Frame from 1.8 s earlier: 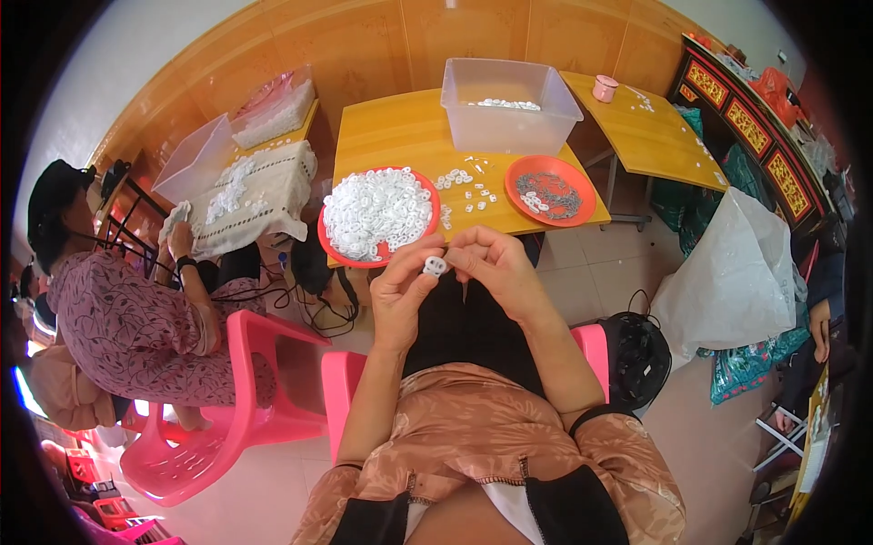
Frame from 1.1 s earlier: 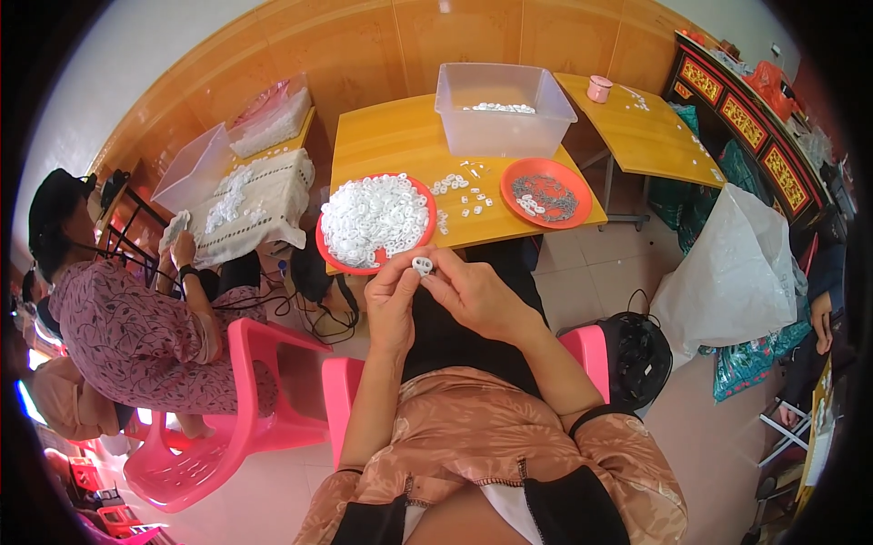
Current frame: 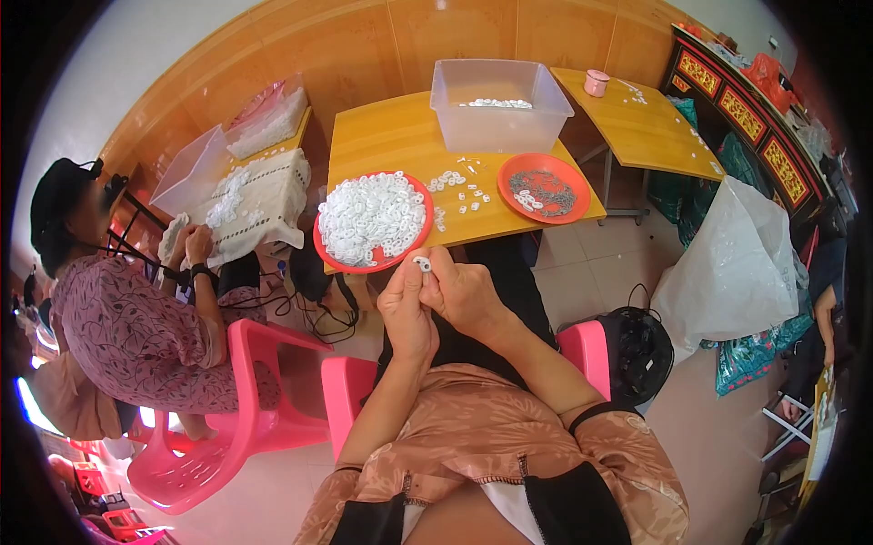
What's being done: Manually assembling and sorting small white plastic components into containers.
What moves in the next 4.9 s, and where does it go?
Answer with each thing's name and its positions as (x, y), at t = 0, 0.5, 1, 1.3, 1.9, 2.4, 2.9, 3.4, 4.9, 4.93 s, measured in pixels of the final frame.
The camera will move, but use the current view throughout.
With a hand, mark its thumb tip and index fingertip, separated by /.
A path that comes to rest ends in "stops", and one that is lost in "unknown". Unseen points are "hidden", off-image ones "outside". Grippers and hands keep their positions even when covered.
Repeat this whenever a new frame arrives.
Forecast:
round white plastic component: (423, 263) (425, 253) (424, 259) (423, 258) (459, 93) hidden hidden hidden hidden hidden
left hand: (414, 266)/(428, 251) (423, 260)/(428, 242) (424, 264)/(433, 243) (422, 263)/(431, 243) (373, 251)/(385, 243) (375, 251)/(383, 245) (384, 252)/(392, 247) (451, 272)/(439, 254) (321, 251)/(328, 244) (321, 251)/(327, 244)
right hand: (426, 278)/(433, 261) (439, 258)/(434, 269) (444, 254)/(448, 285) (441, 252)/(442, 283) (468, 125)/(469, 136) (471, 214)/(476, 211) (470, 242)/(476, 238) (453, 257)/(453, 261) (404, 245)/(408, 238) (404, 245)/(407, 238)

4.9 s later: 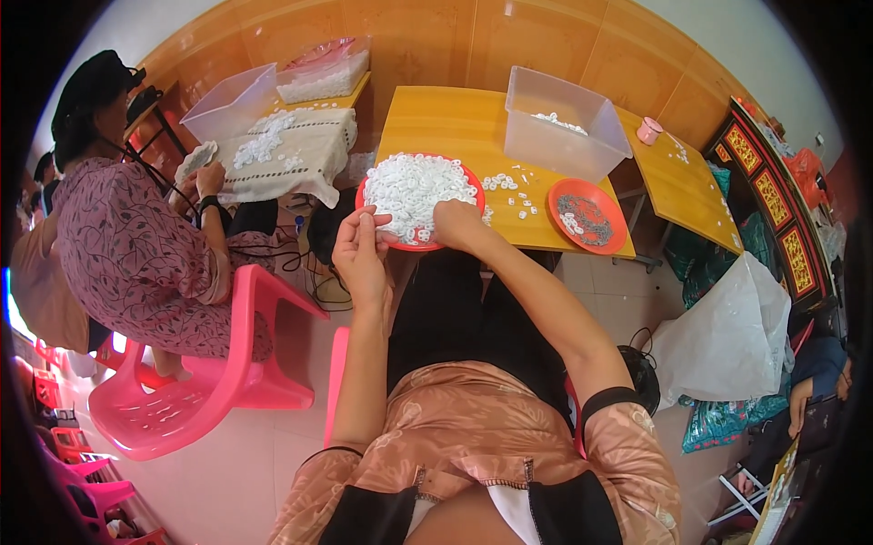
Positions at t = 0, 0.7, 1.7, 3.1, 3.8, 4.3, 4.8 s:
right hand: (442, 232)/(446, 226) (433, 229)/(433, 222) (515, 218)/(527, 221) (510, 234)/(515, 237) (493, 260)/(495, 272) (486, 267)/(494, 260) (490, 259)/(491, 266)

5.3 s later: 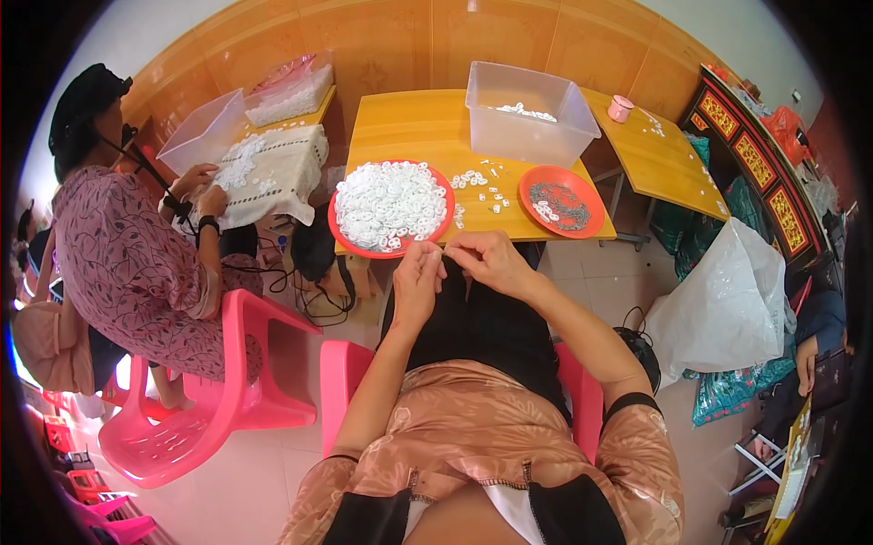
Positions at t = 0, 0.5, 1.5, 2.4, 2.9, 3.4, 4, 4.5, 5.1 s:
left hand: (441, 253)/(443, 256) (433, 251)/(439, 262) (428, 244)/(434, 255) (425, 242)/(428, 237) (433, 247)/(435, 238) (437, 250)/(438, 241) (438, 248)/(439, 240) stops
right hand: (458, 252)/(457, 253) (476, 239)/(478, 239) (443, 253)/(441, 242) (455, 243)/(450, 241) (454, 246)/(446, 246) (456, 248)/(447, 248) (453, 246)/(445, 246) (452, 247)/(445, 245) (470, 236)/(464, 237)

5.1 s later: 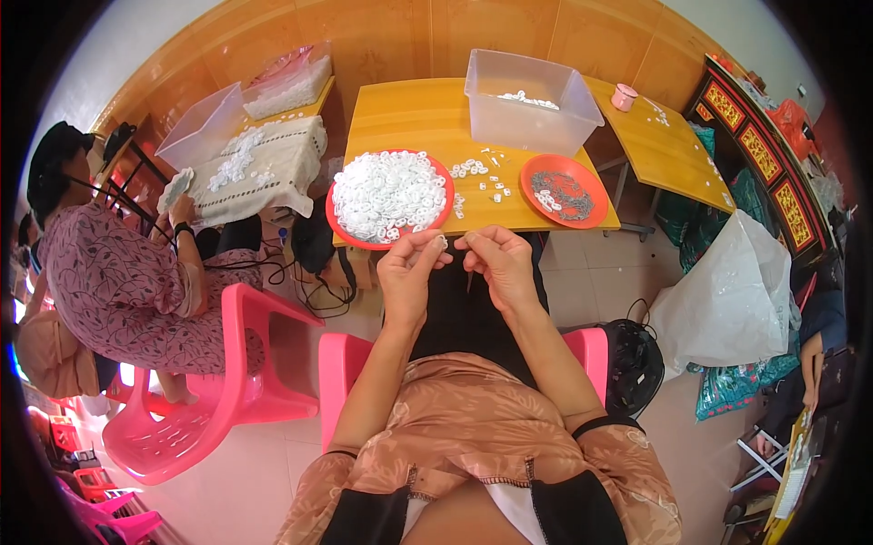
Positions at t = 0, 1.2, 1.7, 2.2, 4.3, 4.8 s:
small white plastic clip: hidden (446, 245) (448, 247) (454, 246) (413, 227) (414, 228)
small white plastic piece: hidden hidden hidden hidden (474, 171) (473, 198)
left hand: (442, 241)/(442, 233) (444, 245)/(445, 232) (446, 247)/(447, 235) (451, 248)/(451, 237) (409, 231)/(410, 222) (413, 232)/(414, 224)
right hand: (476, 234)/(470, 235) (463, 246)/(462, 223) (462, 248)/(471, 222) (465, 246)/(491, 239) (480, 175)/(477, 171) (485, 195)/(481, 197)

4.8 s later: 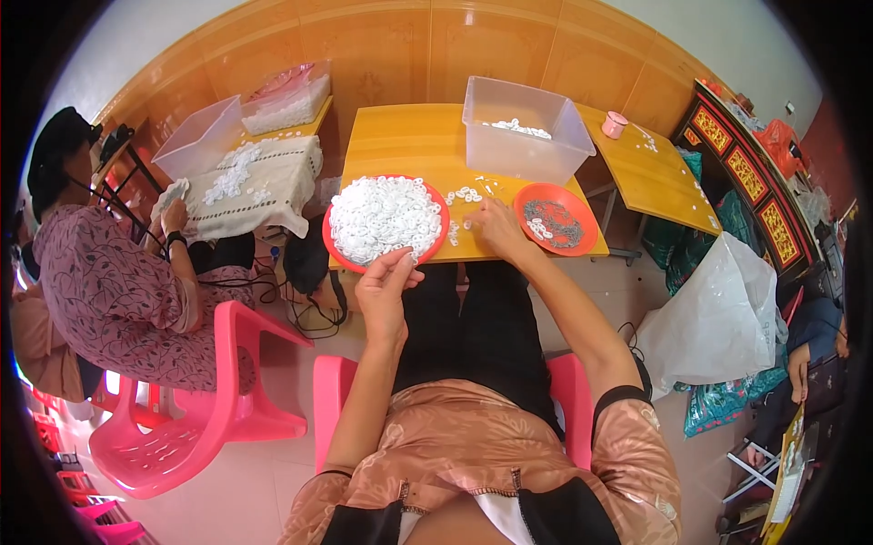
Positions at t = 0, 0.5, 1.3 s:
small white plastic piece: (467, 225) (473, 250) (471, 251)
right hand: (478, 223)/(474, 224) (481, 267)/(484, 258) (479, 262)/(479, 252)

